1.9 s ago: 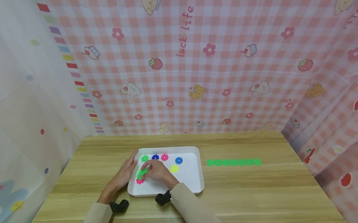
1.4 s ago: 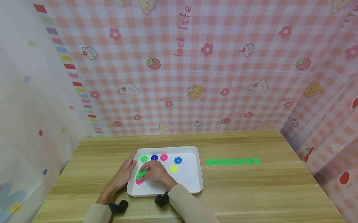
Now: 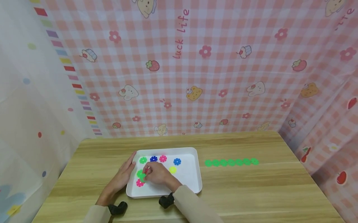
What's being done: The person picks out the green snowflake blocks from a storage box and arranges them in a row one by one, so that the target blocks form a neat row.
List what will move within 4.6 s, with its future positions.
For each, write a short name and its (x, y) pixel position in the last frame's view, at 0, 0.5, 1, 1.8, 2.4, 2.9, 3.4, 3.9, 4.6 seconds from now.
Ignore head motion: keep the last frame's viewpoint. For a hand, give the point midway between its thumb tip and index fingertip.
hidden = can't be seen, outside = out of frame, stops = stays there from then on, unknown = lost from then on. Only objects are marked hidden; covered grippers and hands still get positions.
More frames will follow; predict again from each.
green snowflake block: (143, 177) (150, 173) (163, 166) (194, 158) (229, 156) (250, 156) (261, 158) stops
right hand: (145, 173) (151, 168) (164, 162) (193, 155) (225, 151) (246, 151) (257, 154) (258, 155) (259, 157)

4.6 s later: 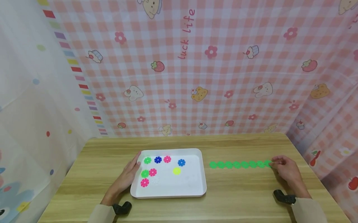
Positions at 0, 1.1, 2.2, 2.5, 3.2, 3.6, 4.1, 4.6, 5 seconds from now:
right hand: (266, 159) (245, 151) (168, 159) (154, 164) (147, 169) stops

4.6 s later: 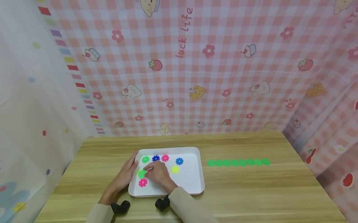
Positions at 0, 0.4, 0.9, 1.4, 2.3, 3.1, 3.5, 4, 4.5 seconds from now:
green snowflake block: (142, 174) (142, 175) (143, 174) (150, 175) (174, 162) (208, 153) (234, 155) (265, 158) (274, 160)
right hand: (145, 170) (145, 171) (147, 171) (153, 169) (174, 158) (206, 149) (231, 150) (262, 153) (271, 156)

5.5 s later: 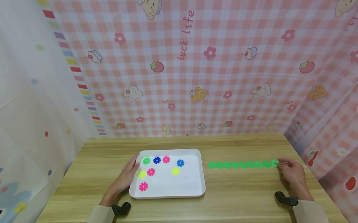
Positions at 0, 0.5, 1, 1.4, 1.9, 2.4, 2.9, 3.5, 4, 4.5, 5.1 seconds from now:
right hand: (273, 159) (274, 159) (274, 159) (268, 155) (234, 142) (192, 139) (164, 149) (150, 157) (147, 158) (148, 162) (148, 163)

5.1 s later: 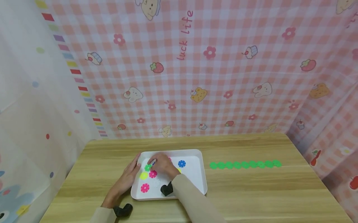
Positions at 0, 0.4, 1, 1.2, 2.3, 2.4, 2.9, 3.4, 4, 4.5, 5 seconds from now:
green snowflake block: (148, 167) (148, 169) (147, 170) (147, 171) (154, 167) (157, 166) (169, 159) (188, 155) (223, 151) (254, 151) hidden
right hand: (149, 164) (150, 166) (150, 167) (150, 167) (155, 163) (157, 161) (169, 156) (187, 151) (221, 147) (251, 146) unknown

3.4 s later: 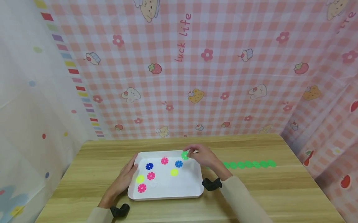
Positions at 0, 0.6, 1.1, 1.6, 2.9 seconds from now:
green snowflake block: (185, 155) (220, 152) (250, 152) hidden (279, 162)
right hand: (184, 151) (217, 147) (246, 146) unknown

